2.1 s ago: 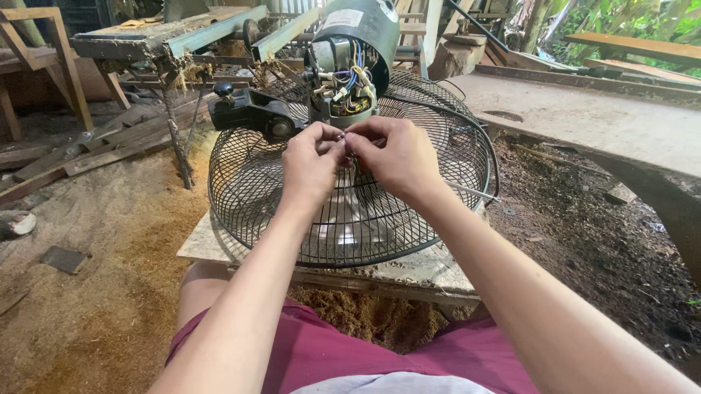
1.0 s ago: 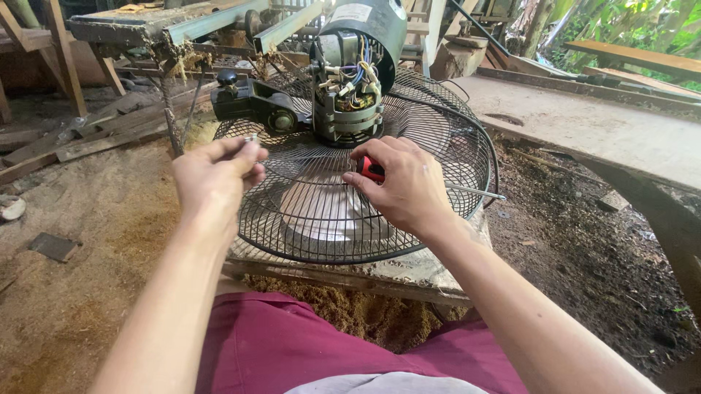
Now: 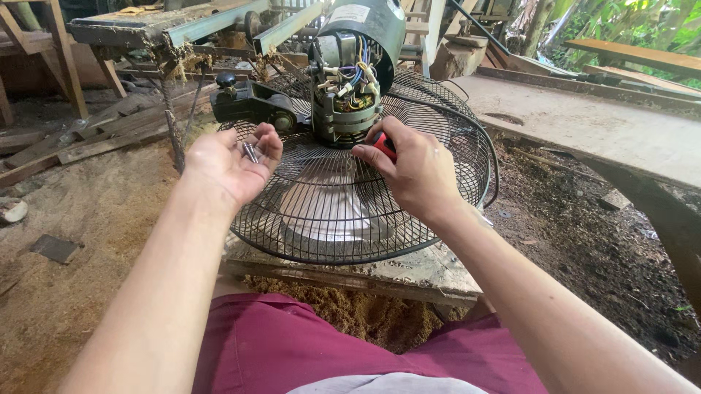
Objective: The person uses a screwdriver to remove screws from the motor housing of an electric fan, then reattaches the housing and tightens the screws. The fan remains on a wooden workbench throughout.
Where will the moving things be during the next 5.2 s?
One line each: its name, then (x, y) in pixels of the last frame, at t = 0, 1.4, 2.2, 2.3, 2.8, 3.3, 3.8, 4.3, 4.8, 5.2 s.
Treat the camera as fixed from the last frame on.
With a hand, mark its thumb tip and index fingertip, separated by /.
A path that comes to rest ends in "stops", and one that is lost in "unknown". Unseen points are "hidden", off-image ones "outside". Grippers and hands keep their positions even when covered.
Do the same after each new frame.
electric fan with black wire cage: (348, 165) (348, 165) (348, 165) (348, 165) (346, 166) (334, 157) stops
red-handled screwdriver: (387, 148) (379, 161) (448, 163) (482, 169) (509, 191) (507, 210) (533, 219) (579, 238) (535, 246) (431, 265)
black power cord: (480, 129) (480, 129) (480, 129) (480, 129) (480, 129) (459, 132) (480, 137) (502, 217) (427, 209) (394, 178)
left hand: (233, 134)/(259, 134) (229, 88)/(222, 101) (185, 189)/(199, 195) (200, 205)/(213, 221) (253, 215)/(263, 254) (204, 201)/(217, 226) (212, 195)/(221, 233) (209, 200)/(222, 232) (207, 228)/(216, 235) (209, 227)/(220, 236)
right hand: (353, 149)/(378, 144) (370, 94)/(367, 106) (437, 103)/(433, 109) (469, 105)/(467, 114) (468, 130)/(491, 165) (464, 143)/(481, 175) (484, 148)/(492, 157) (483, 205)/(500, 223) (418, 223)/(429, 242) (387, 166)/(382, 191)

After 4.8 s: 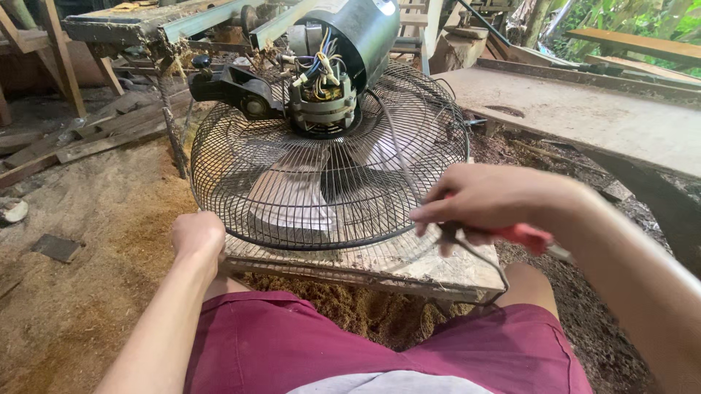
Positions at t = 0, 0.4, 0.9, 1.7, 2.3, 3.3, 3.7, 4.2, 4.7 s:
electric fan with black wire cage: (328, 154) (328, 153) (328, 154) (328, 150) (337, 159) stops
red-handled screwdriver: (530, 238) (424, 259) (469, 259) (484, 167) (515, 186) (554, 224) (523, 185) (521, 174) (522, 168)
black motor housing cover: (358, 27) (358, 27) (358, 27) (356, 33) (363, 40) (387, 44) (392, 44) (390, 47) (385, 46)
black power cord: (422, 202) (387, 172) (365, 189) (304, 196) stops
left hand: (202, 225)/(212, 232) (204, 224)/(216, 233) (205, 218)/(219, 234) (246, 184)/(247, 236) (235, 190)/(225, 229) (202, 171)/(209, 195) (207, 185)/(211, 211) (226, 175)/(225, 202) (232, 173)/(225, 207)
right hand: (412, 216)/(423, 236) (378, 158)/(374, 184) (356, 203)/(363, 216) (463, 109)/(465, 124) (477, 134)/(481, 147) (497, 164)/(498, 191) (483, 111)/(475, 152) (469, 108)/(472, 142) (467, 106)/(474, 137)

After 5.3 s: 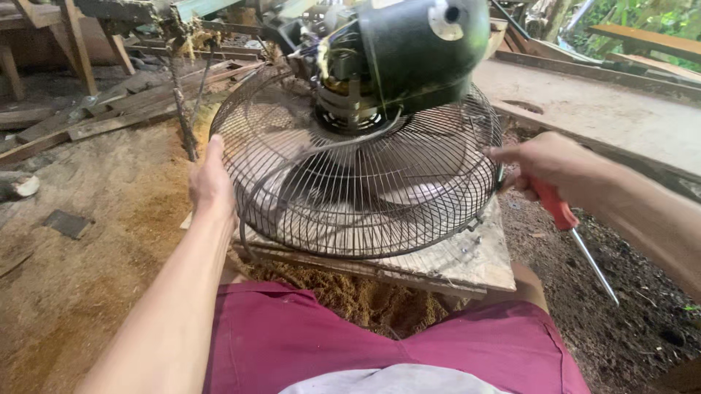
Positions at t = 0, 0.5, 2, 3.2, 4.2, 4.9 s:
electric fan with black wire cage: (353, 155) (350, 154) (367, 166) (363, 168) (370, 162) (366, 164)
red-handled screwdriver: (561, 213) (560, 221) (578, 226) (558, 169) (578, 239) (585, 227)
black motor housing cover: (418, 49) (411, 49) (425, 69) (422, 70) (414, 86) (407, 86)
left hand: (218, 137)/(207, 156) (211, 133)/(202, 154) (223, 122)/(238, 133) (212, 178)/(220, 207) (225, 109)/(247, 117) (211, 159)/(212, 182)
right hand: (491, 150)/(510, 179) (493, 147)/(501, 179) (502, 154)/(526, 182) (498, 103)/(513, 136) (507, 147)/(528, 181) (523, 138)/(525, 180)

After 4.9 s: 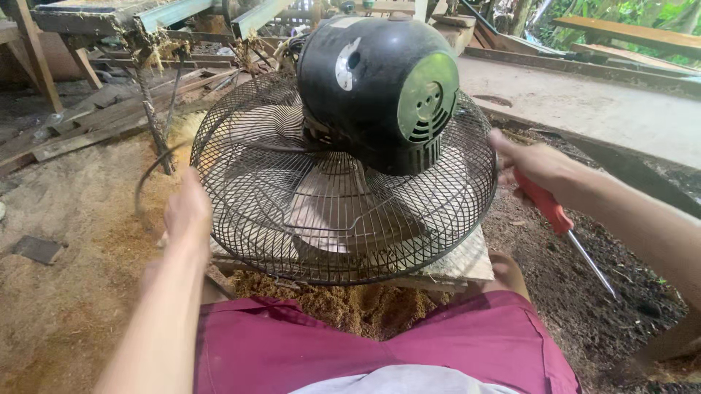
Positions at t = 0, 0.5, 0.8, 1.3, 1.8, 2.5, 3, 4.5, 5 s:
red-handled screwdriver: (556, 218) (530, 186) (523, 197) (533, 230) (604, 268) (450, 193) (428, 203) (412, 190) (411, 185)
black motor housing cover: (379, 90) (384, 89) (365, 90) (369, 94) (359, 96) (294, 77) (282, 72) (300, 51) (292, 64)
left hand: (185, 173)/(188, 196) (196, 190)/(209, 212) (176, 171)/(195, 179) (183, 135)/(200, 147) (183, 164)/(179, 178) (335, 183)/(281, 153) (338, 118)/(327, 149) (327, 70)/(318, 132) (216, 70)/(242, 119)
right hand: (494, 135)/(498, 175) (477, 114)/(489, 144) (473, 125)/(490, 148) (480, 151)/(496, 181) (482, 145)/(516, 185) (373, 118)/(363, 105) (358, 120)/(342, 94) (392, 134)/(385, 121) (385, 108)/(372, 92)

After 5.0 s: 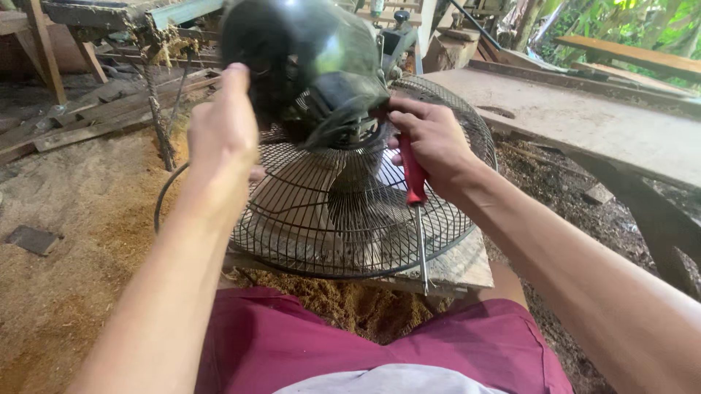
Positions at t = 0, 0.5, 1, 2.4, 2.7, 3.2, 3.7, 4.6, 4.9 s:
electric fan with black wire cage: (347, 173) (347, 173) (347, 173) (347, 173) (347, 173) (347, 171) (341, 166) (330, 164) (329, 164)
red-handled screwdriver: (415, 188) (410, 187) (411, 192) (437, 181) (417, 113) (394, 132) (380, 124) (491, 158) (488, 168)
black motor housing cover: (302, 66) (275, 88) (275, 93) (293, 80) (302, 92) (299, 95) (299, 95) (268, 90) (265, 91)
left hand: (231, 67)/(253, 116) (199, 119)/(221, 149) (181, 95)/(208, 141) (212, 77)/(212, 84) (232, 112)/(214, 105) (245, 235)/(252, 260) (229, 241)/(232, 252) (194, 223)/(206, 231) (177, 190)/(189, 219)
right hand: (393, 112)/(381, 96) (376, 112)/(371, 73) (371, 119)/(364, 84) (414, 94)/(401, 105) (453, 65)/(447, 51) (424, 87)/(410, 108) (408, 77)/(386, 89) (471, 122)/(469, 131) (471, 129)/(464, 136)

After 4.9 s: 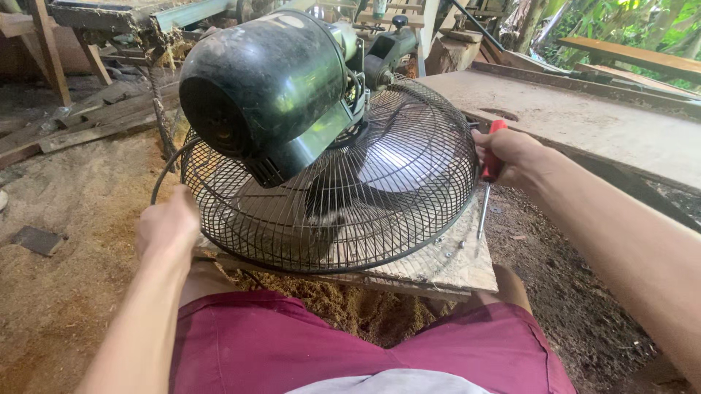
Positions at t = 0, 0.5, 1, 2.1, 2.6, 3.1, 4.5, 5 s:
electric fan with black wire cage: (330, 165) (338, 170) (357, 161) (343, 157) stops
red-handled screwdriver: (490, 169) (507, 189) (521, 230) (507, 234) (511, 146) (469, 86) (440, 121) (447, 116)
black motor housing cover: (266, 93) (259, 87) (330, 86) (283, 83) (288, 83) (293, 67) (274, 62) (263, 59)
left hand: (179, 191)/(190, 220) (193, 198)/(193, 210) (202, 126)/(196, 149) (195, 181)/(212, 203) (256, 167)/(267, 177) (312, 145)/(325, 142) (295, 130)/(308, 109) (256, 124)/(269, 107)
right hand: (473, 130)/(466, 137) (488, 152)/(486, 157) (503, 200)/(500, 206) (470, 208)/(467, 220) (513, 97)/(512, 107) (508, 22)/(485, 36) (472, 64)/(447, 76) (477, 57)/(454, 68)

